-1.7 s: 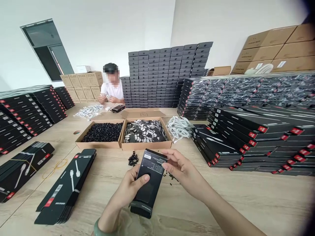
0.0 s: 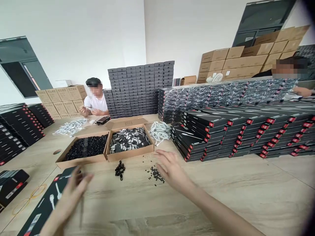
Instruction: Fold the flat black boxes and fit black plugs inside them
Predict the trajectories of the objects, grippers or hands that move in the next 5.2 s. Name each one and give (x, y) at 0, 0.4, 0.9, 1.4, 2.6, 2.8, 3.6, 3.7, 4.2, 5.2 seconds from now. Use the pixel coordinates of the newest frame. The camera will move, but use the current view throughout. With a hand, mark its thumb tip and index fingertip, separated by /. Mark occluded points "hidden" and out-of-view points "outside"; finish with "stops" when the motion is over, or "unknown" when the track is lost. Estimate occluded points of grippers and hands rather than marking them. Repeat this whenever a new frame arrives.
black cable packaging box: (79, 191) (136, 194) (137, 189) (129, 179) (121, 176) (123, 177) (117, 173) (115, 174) (114, 173) (117, 202)
left hand: (100, 173)/(101, 168) (135, 198)/(149, 196) (140, 178)/(140, 176) (127, 168)/(126, 170) (116, 166)/(116, 168) (117, 167)/(118, 168) (118, 174)/(115, 176) (116, 174)/(114, 175) (119, 176)/(113, 177) unknown
right hand: (159, 163)/(153, 155) (140, 169)/(144, 168) (146, 165)/(147, 161) (135, 187)/(138, 187) (137, 200)/(136, 194) (137, 204)/(137, 197) (133, 199)/(131, 190) (133, 197)/(133, 189) (130, 190)/(135, 197) (123, 199)/(124, 199)

